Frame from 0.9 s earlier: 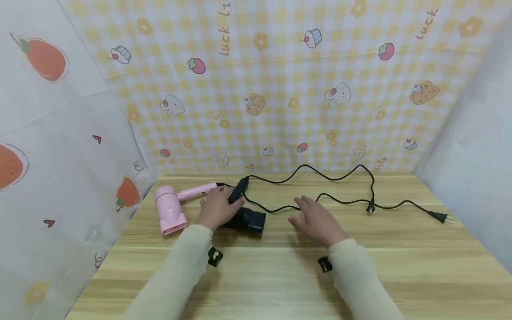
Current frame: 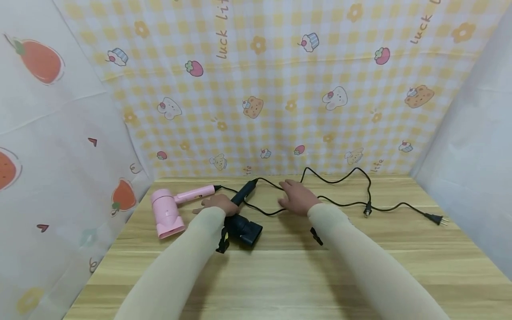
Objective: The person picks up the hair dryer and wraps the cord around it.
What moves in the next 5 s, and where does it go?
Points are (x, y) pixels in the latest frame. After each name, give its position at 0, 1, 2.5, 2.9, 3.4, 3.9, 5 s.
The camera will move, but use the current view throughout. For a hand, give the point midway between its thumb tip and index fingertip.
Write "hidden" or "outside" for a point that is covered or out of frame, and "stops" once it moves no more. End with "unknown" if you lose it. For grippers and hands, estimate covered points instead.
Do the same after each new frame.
black hair dryer with cord: (238, 213) (232, 189) (244, 210) (241, 209) (242, 210) (246, 211) (253, 215)
left hand: (227, 207) (222, 190) (233, 213) (231, 212) (233, 211) (238, 211) (244, 215)
right hand: (277, 192) (284, 191) (311, 209) (290, 219) (282, 221) (288, 215) (298, 208)

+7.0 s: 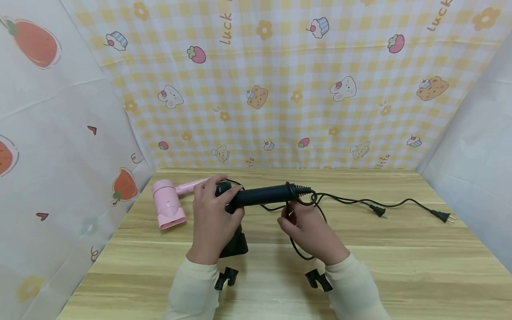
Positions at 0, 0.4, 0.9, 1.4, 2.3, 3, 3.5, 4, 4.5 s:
black hair dryer with cord: (247, 197) (240, 193) (239, 195) (242, 198) (256, 206) (253, 203) (248, 199) (246, 198) (243, 196)
left hand: (238, 198) (230, 194) (228, 196) (233, 198) (247, 205) (244, 201) (240, 198) (236, 198) (233, 197)
right hand: (279, 219) (274, 213) (287, 214) (298, 220) (310, 198) (298, 206) (298, 214) (289, 215) (291, 215)

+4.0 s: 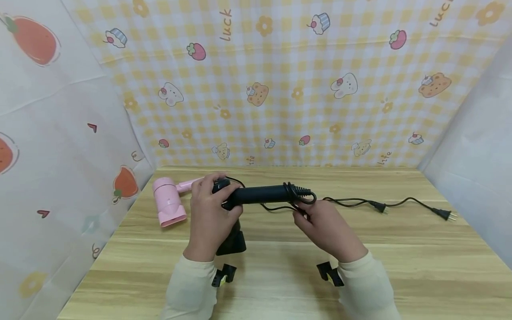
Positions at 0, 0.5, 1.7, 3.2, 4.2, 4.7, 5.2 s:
black hair dryer with cord: (246, 196) (243, 194) (241, 193) (256, 202) (256, 199) (251, 196) (246, 192)
left hand: (236, 196) (233, 195) (231, 195) (248, 199) (246, 196) (243, 193) (237, 189)
right hand: (289, 213) (291, 213) (295, 214) (311, 191) (299, 195) (295, 210) (281, 204)

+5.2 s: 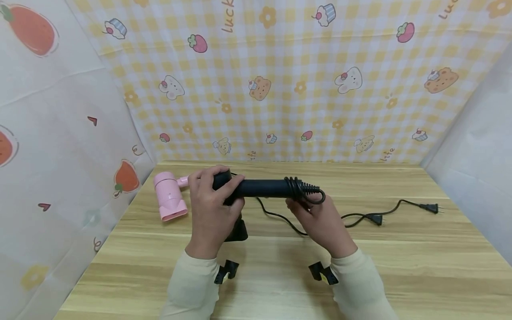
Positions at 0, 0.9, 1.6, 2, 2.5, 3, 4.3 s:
black hair dryer with cord: (248, 188) (238, 183) (243, 185) (245, 187) (249, 191) (256, 195) (261, 200)
left hand: (238, 185) (228, 183) (233, 185) (235, 186) (240, 190) (249, 195) (253, 198)
right hand: (283, 201) (288, 202) (283, 215) (288, 208) (292, 203) (297, 194) (309, 191)

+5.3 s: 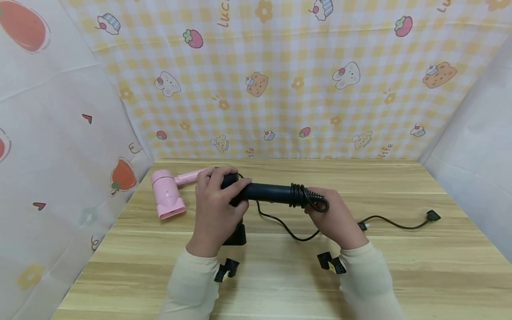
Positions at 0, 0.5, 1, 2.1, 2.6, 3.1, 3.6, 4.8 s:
black hair dryer with cord: (254, 192) (246, 187) (242, 185) (255, 194) (256, 194) (258, 196) (256, 194) (254, 190)
left hand: (246, 191) (237, 185) (234, 185) (247, 193) (248, 193) (249, 194) (249, 192) (245, 188)
right hand: (300, 209) (284, 215) (282, 216) (296, 196) (304, 185) (309, 186) (306, 188) (299, 207)

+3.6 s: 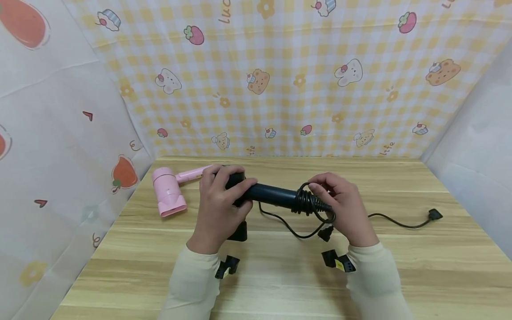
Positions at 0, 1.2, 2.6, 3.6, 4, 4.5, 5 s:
black hair dryer with cord: (258, 192) (255, 188) (240, 184) (254, 191) (262, 196) (264, 198) (256, 190)
left hand: (250, 190) (246, 187) (232, 183) (247, 190) (254, 193) (257, 195) (248, 188)
right hand: (308, 187) (300, 206) (278, 207) (302, 191) (308, 187) (306, 192) (292, 200)

